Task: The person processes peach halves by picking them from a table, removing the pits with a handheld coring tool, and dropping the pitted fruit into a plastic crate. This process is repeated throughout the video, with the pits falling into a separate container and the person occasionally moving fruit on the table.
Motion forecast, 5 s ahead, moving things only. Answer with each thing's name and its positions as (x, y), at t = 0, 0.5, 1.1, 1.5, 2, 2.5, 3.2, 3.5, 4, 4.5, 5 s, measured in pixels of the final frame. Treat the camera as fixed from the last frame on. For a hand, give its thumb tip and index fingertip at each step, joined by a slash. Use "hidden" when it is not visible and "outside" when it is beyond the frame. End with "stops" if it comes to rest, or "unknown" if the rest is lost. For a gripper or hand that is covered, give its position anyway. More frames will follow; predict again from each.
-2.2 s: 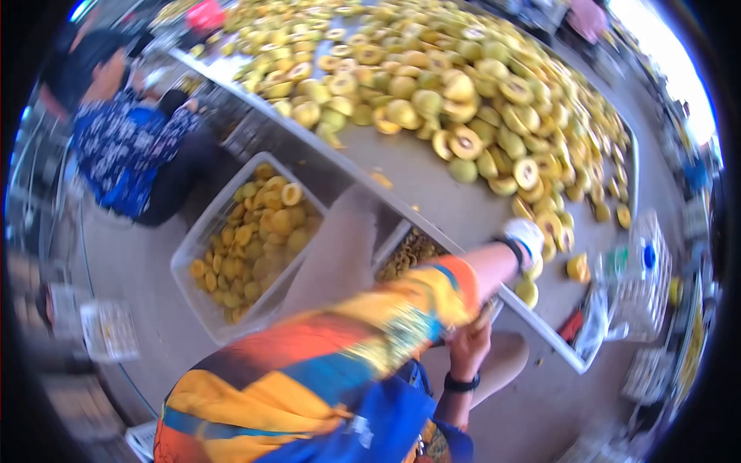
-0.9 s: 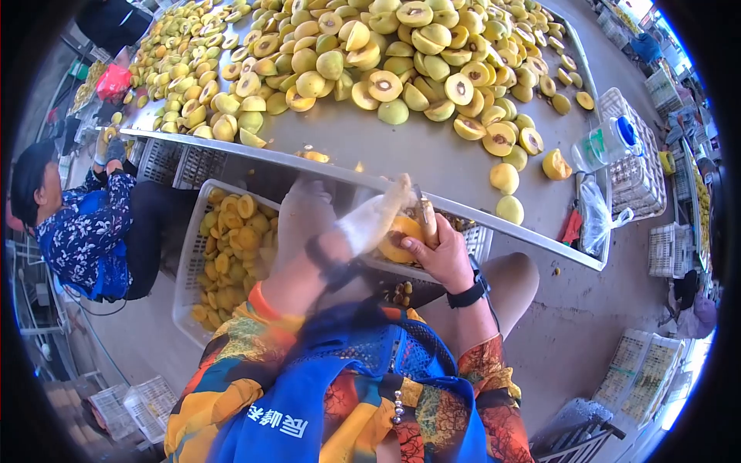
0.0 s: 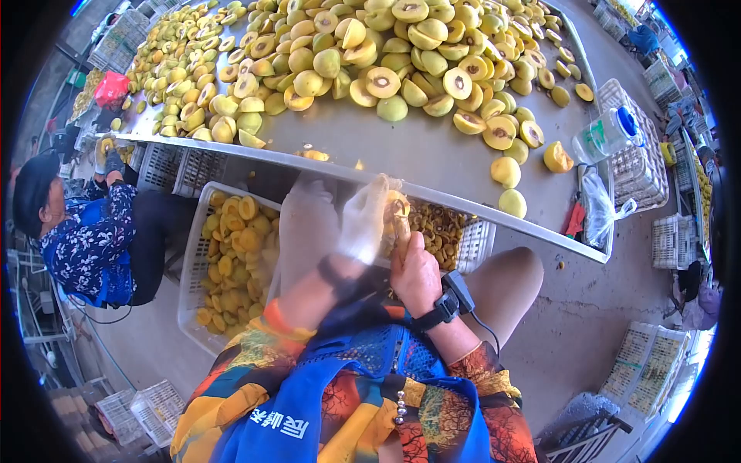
wooden-handled coring tool: (402, 231) (397, 243) (396, 243) (399, 244) (410, 236) (387, 258) (437, 253) (435, 227) (422, 230) (406, 239) (406, 252)
orange-yellow peach half: (395, 208) (392, 219) (393, 216) (398, 214) (367, 190) hidden hidden hidden hidden hidden hidden
yellow peach half: (505, 171) (505, 171) (505, 171) (505, 171) (505, 171) (505, 171) (476, 154) (413, 192) (421, 201) (412, 212) (415, 226)
left hand: (381, 181)/(397, 186) (403, 186)/(407, 203) (386, 166)/(403, 200) (388, 165)/(405, 196) (342, 158)/(373, 173) (335, 166)/(328, 156) (484, 152)/(486, 132) (406, 159)/(419, 167) (413, 181)/(423, 180) (413, 178)/(416, 186) (424, 196)/(429, 207)
right hand: (395, 252)/(408, 248) (393, 261)/(399, 253) (390, 260)/(396, 253) (390, 259)/(390, 251) (396, 259)/(390, 250) (394, 273)/(392, 257) (429, 268)/(442, 263) (426, 242)/(439, 237) (414, 251)/(426, 248) (396, 256)/(405, 252) (390, 277)/(391, 270)

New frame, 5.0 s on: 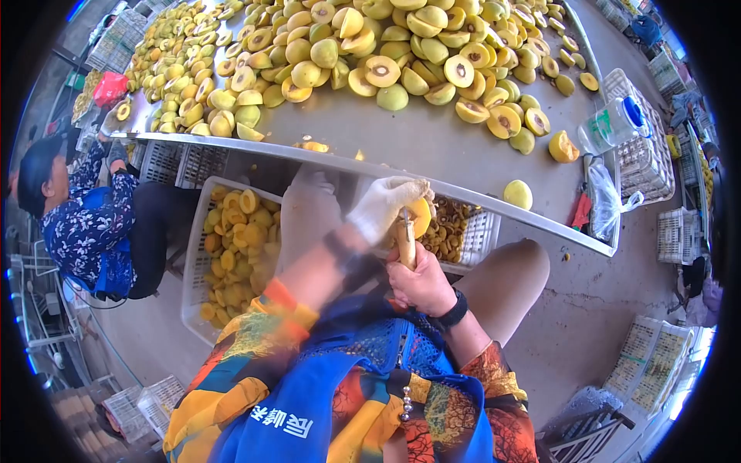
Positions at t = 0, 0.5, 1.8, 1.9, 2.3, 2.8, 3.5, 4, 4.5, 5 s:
wooden-handled coring tool: (406, 242) (388, 230) (419, 243) (424, 247) (446, 267) (442, 220) (442, 212) (435, 218) (434, 218) (424, 234)
yellow peach half: (416, 215) (272, 184) hidden hidden hidden hidden hidden hidden hidden hidden
pale yellow peach half: (518, 194) (518, 194) (518, 194) (514, 187) (495, 151) (427, 192) (416, 185) (433, 190) (436, 189) (432, 204)
left hand: (423, 184)/(430, 195) (256, 162)/(277, 166) (525, 166)/(516, 154) (534, 193)/(525, 182) (510, 147)/(510, 142) (416, 157)/(432, 169) (391, 150)/(418, 159) (419, 166)/(430, 165) (421, 160)/(431, 161) (439, 178)/(446, 188)
right hand: (390, 267)/(391, 260) (373, 252)/(374, 244) (417, 260)/(428, 253) (415, 268)/(421, 258) (435, 281)/(445, 271) (433, 235)/(446, 228) (424, 219)/(439, 219) (425, 238)/(438, 237) (423, 240)/(435, 234) (415, 251)/(424, 244)

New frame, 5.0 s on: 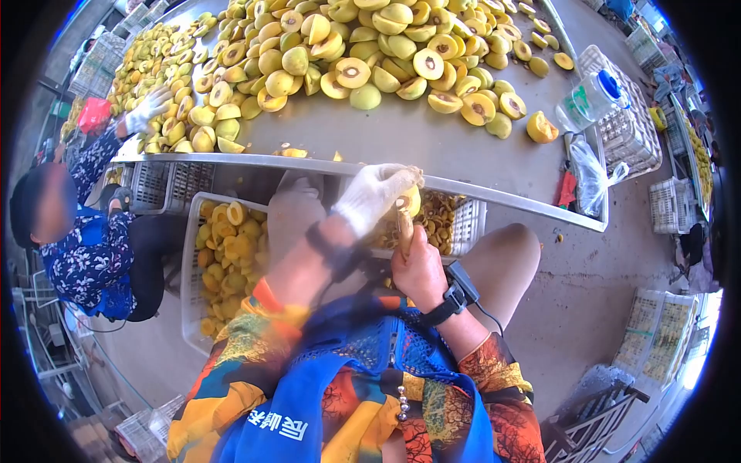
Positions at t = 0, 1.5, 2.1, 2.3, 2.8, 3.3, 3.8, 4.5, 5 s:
wooden-handled coring tool: (405, 229) (387, 228) (388, 229) (418, 232) (429, 239) (395, 254) (431, 243) (423, 221) (419, 217)
pale yellow peach half: (409, 199) (304, 157) hidden hidden hidden hidden hidden hidden hidden
yellow peach half: (352, 72) (352, 72) (363, 127) (369, 154) (386, 247) (356, 251) (396, 246) (400, 194) (418, 191)
left hand: (413, 173)/(422, 182) (287, 137)/(304, 130) (357, 83)/(358, 63) (361, 73)/(360, 64) (384, 265)/(394, 226) (321, 245)/(361, 226) (368, 220)/(403, 222) (392, 171)/(404, 168) (409, 178)/(415, 169)
right hand: (398, 247)/(406, 239) (375, 255)/(368, 248) (388, 247)/(388, 230) (414, 248)/(420, 226) (408, 249)/(399, 245) (363, 264)/(372, 244) (401, 253)/(413, 236) (413, 241)/(427, 228) (410, 239)/(423, 235)

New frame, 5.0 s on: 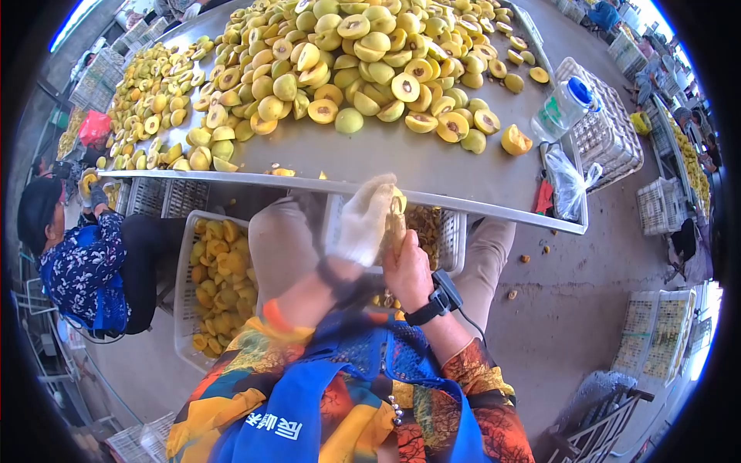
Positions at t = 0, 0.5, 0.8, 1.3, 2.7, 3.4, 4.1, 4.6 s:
wooden-handled coring tool: (396, 227) (386, 235) (383, 235) (377, 236) (367, 245) (366, 213) (366, 216) (364, 233)
yellow peach half: (394, 203) (383, 208) (382, 209) (375, 208) hidden hidden hidden hidden
pale yellow peach half: hidden hidden hidden hidden hidden (283, 126) (350, 194) (359, 205)
left hand: (384, 190)/(390, 182) (381, 184)/(387, 188) (376, 177)/(387, 190) (366, 180)/(374, 187) (225, 184)/(211, 177) (264, 122)/(280, 119) (333, 177)/(345, 173) (351, 186)/(363, 186)
right hand: (388, 248)/(400, 244) (380, 252)/(389, 249) (376, 252)/(384, 247) (363, 253)/(367, 251) (362, 260)/(375, 251) (354, 227)/(363, 206) (357, 233)/(370, 216) (361, 251)/(372, 244)

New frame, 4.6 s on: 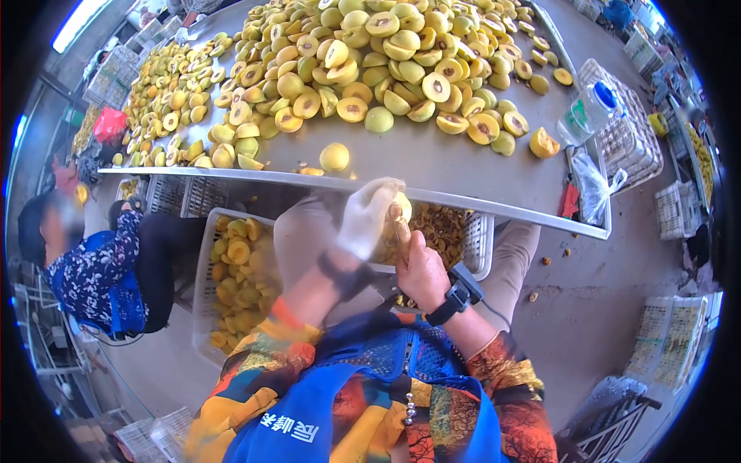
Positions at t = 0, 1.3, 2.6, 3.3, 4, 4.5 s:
wooden-handled coring tool: (402, 236) (390, 243) (412, 252) (397, 246) (416, 252) (413, 247)
pale yellow peach half: (398, 208) (394, 212) (230, 252) hidden hidden hidden
left hand: (391, 189)/(402, 189) (391, 180)/(398, 189) (231, 250)/(219, 241) (241, 311)/(238, 308) (257, 311)/(248, 304) (293, 158)/(285, 145)
right hand: (398, 255)/(410, 248) (381, 262)/(382, 256) (406, 264)/(416, 255) (388, 258)/(399, 257) (407, 264)/(415, 253) (405, 261)/(418, 239)

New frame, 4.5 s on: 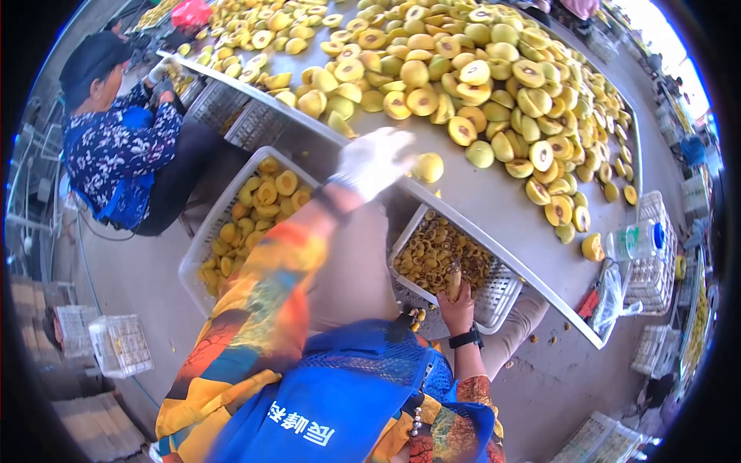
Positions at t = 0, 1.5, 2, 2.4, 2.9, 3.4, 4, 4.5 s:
wooden-handled coring tool: (454, 284) (467, 275) (455, 281) (494, 271) (493, 268) (488, 277) (532, 308) (486, 276)
yellow peach half: (427, 168) (465, 243) (445, 256) (434, 266) (456, 240) (444, 241) (454, 256) (483, 247)
left hand: (413, 159)/(407, 140) (477, 235)/(484, 227) (466, 207)/(474, 250) (470, 222)/(475, 249) (478, 216)/(484, 231) (452, 205)/(464, 224) (467, 220)/(478, 245) (495, 214)/(499, 229)
right hand: (441, 293)/(462, 279) (455, 288)/(466, 291) (455, 302)/(461, 294) (467, 285)/(490, 256) (484, 264)/(475, 262) (473, 283)/(487, 280) (518, 310)/(527, 309) (471, 292)/(484, 293)

